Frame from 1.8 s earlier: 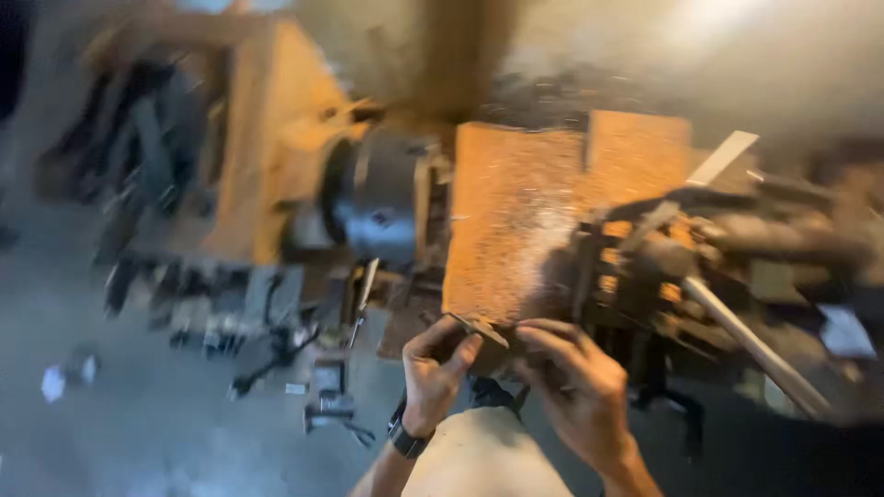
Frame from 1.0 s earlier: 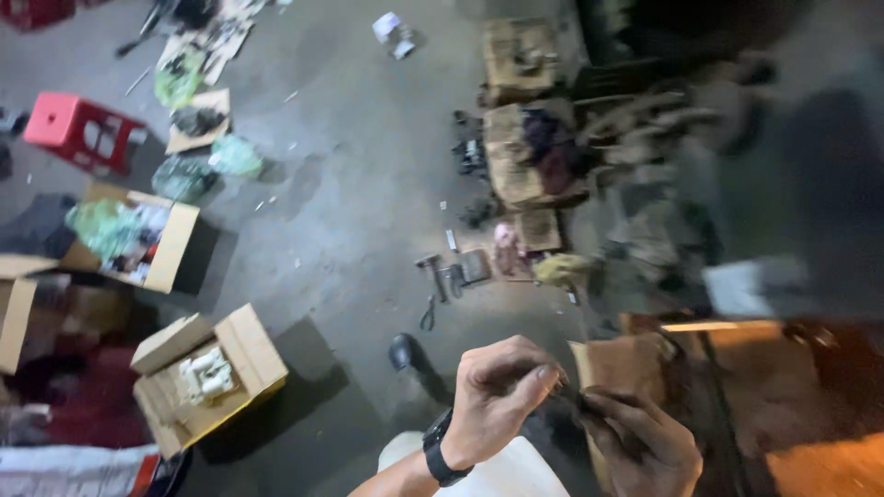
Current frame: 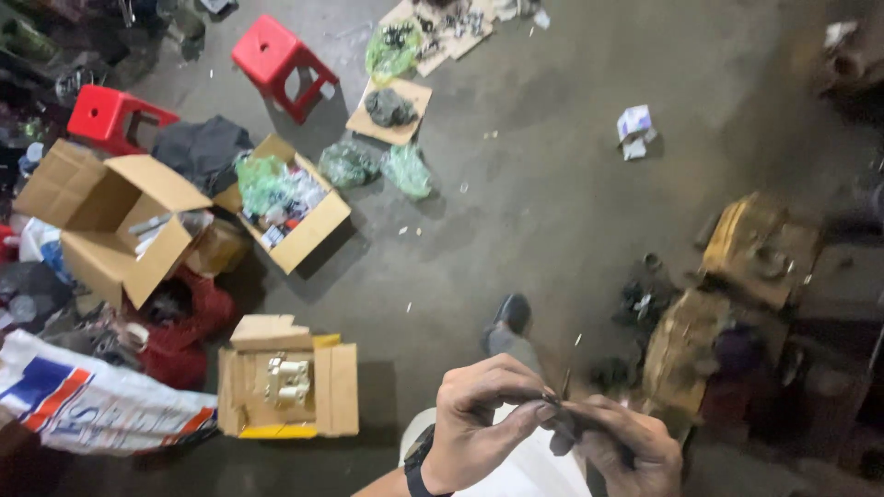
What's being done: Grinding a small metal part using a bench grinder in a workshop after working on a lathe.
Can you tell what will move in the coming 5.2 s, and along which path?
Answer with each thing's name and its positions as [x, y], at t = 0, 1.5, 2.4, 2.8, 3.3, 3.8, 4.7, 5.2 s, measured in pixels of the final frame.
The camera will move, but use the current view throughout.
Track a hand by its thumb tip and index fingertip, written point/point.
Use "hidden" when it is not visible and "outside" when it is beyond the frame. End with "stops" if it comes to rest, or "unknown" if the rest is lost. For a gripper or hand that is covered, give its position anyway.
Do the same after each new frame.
small dark metal tool bit: [566, 414] outside outside outside outside outside outside outside
left hand: [547, 409]/[549, 399] outside outside outside outside outside outside outside
right hand: [581, 437]/[568, 411] outside outside outside outside outside outside unknown

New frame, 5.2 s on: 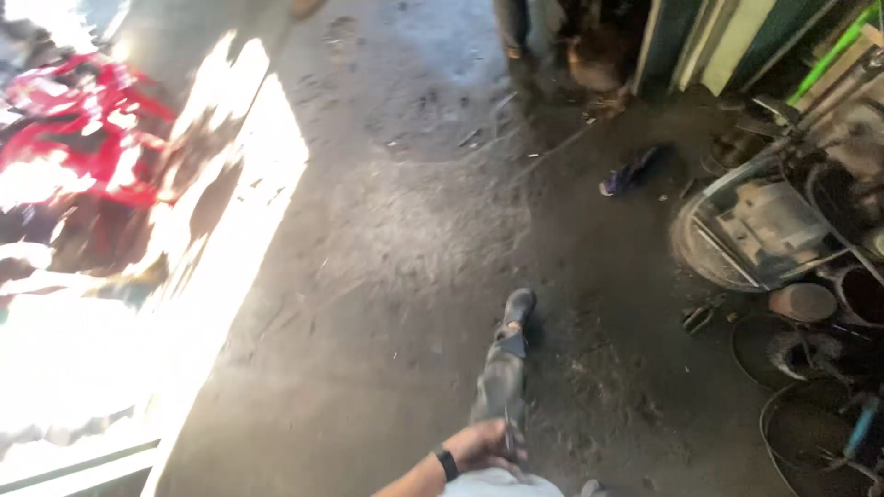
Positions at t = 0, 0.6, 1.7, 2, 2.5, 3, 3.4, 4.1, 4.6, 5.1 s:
small dark metal tool bit: [508, 436] hidden [636, 171] [640, 171] stops

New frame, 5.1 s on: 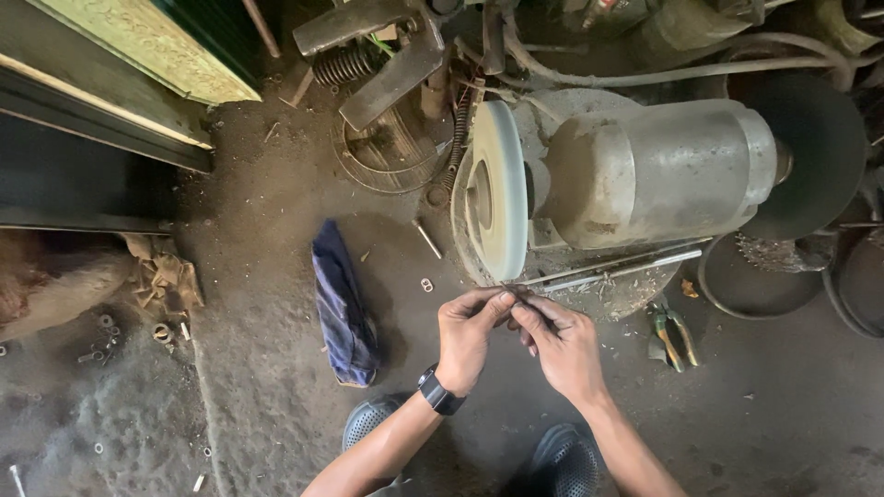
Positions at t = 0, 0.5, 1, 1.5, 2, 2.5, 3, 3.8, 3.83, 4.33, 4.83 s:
small dark metal tool bit: [515, 291] [515, 291] [516, 292] [516, 291] [515, 292] [515, 292] [515, 292] [516, 292] [516, 292] [528, 333] [551, 392]
left hand: [506, 298]/[511, 291] [506, 298]/[512, 291] [504, 298]/[510, 292] [506, 297]/[510, 291] [506, 297]/[512, 292] [505, 297]/[510, 291] [505, 296]/[510, 292] [505, 296]/[510, 292] [505, 297]/[510, 292] [511, 335]/[520, 328] [535, 411]/[540, 396]
right hand: [517, 312]/[511, 299] [517, 314]/[511, 296] [516, 312]/[511, 295] [517, 313]/[513, 295] [516, 312]/[511, 298] [515, 313]/[510, 298] [514, 312]/[510, 297] [514, 312]/[509, 297] [514, 312]/[509, 296] [529, 342]/[529, 321] [542, 405]/[549, 372]

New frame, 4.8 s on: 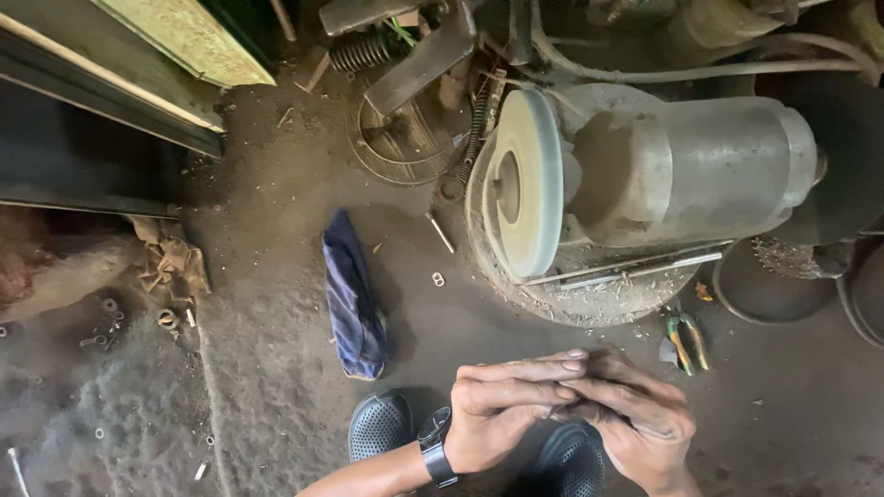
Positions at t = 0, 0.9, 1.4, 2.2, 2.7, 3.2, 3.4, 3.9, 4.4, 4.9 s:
small dark metal tool bit: [575, 392] outside [773, 272] [553, 335] [534, 303] [532, 294] stops
right hand: [563, 405]/[572, 372] outside [764, 115]/[762, 115] [568, 353]/[559, 338] [540, 314]/[536, 304] [540, 310]/[536, 298] stops

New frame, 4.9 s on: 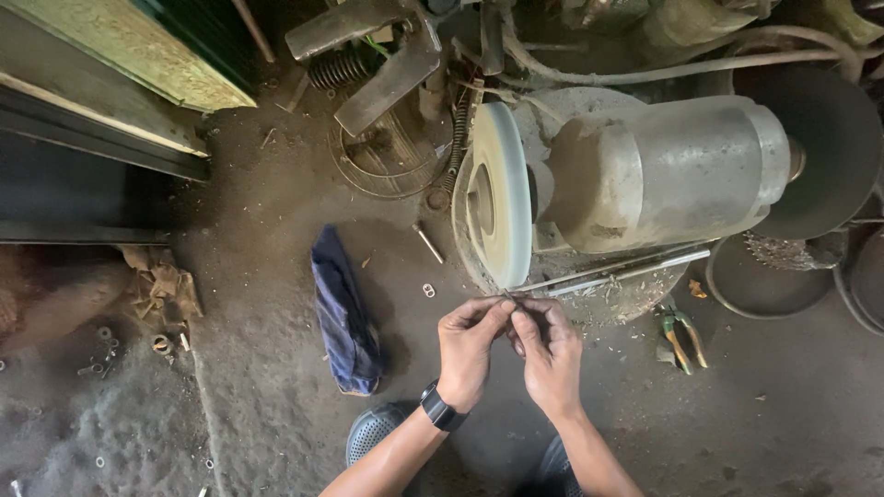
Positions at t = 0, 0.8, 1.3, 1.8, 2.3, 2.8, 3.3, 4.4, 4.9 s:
small dark metal tool bit: [514, 300] [540, 352] [566, 421] [524, 344] [476, 304] [480, 294] stops
left hand: [505, 307]/[510, 303] [524, 361]/[528, 355] [548, 431]/[554, 420] [508, 361]/[514, 345] [457, 329]/[477, 297] [451, 313]/[471, 283] [454, 308]/[473, 281] stops
right hand: [518, 313]/[513, 307] [537, 370]/[542, 352] [555, 432]/[572, 411] [521, 357]/[525, 340] [479, 317]/[479, 314] [474, 305]/[471, 301] stops

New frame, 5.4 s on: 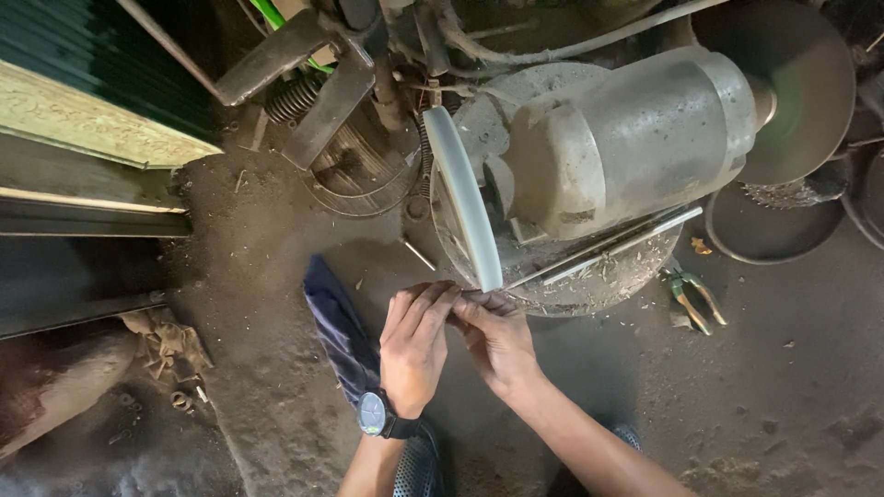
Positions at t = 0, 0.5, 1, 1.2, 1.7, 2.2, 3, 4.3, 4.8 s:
small dark metal tool bit: [470, 293] [470, 294] [470, 293] [473, 332] [517, 447] [523, 465] [523, 470] [481, 335] [472, 302]
left hand: [444, 312]/[451, 288] [443, 311]/[450, 288] [445, 310]/[451, 288] [453, 350]/[457, 328] [491, 470]/[488, 445] [501, 479]/[492, 468] [499, 484]/[490, 475] [452, 376]/[467, 342] [444, 341]/[458, 304]
right hand: [466, 304]/[463, 297] [464, 302]/[460, 293] [465, 302]/[460, 294] [472, 344]/[478, 340] [493, 451]/[512, 441] [498, 467]/[517, 453] [500, 460]/[516, 459] [478, 347]/[475, 337] [471, 317]/[466, 313]

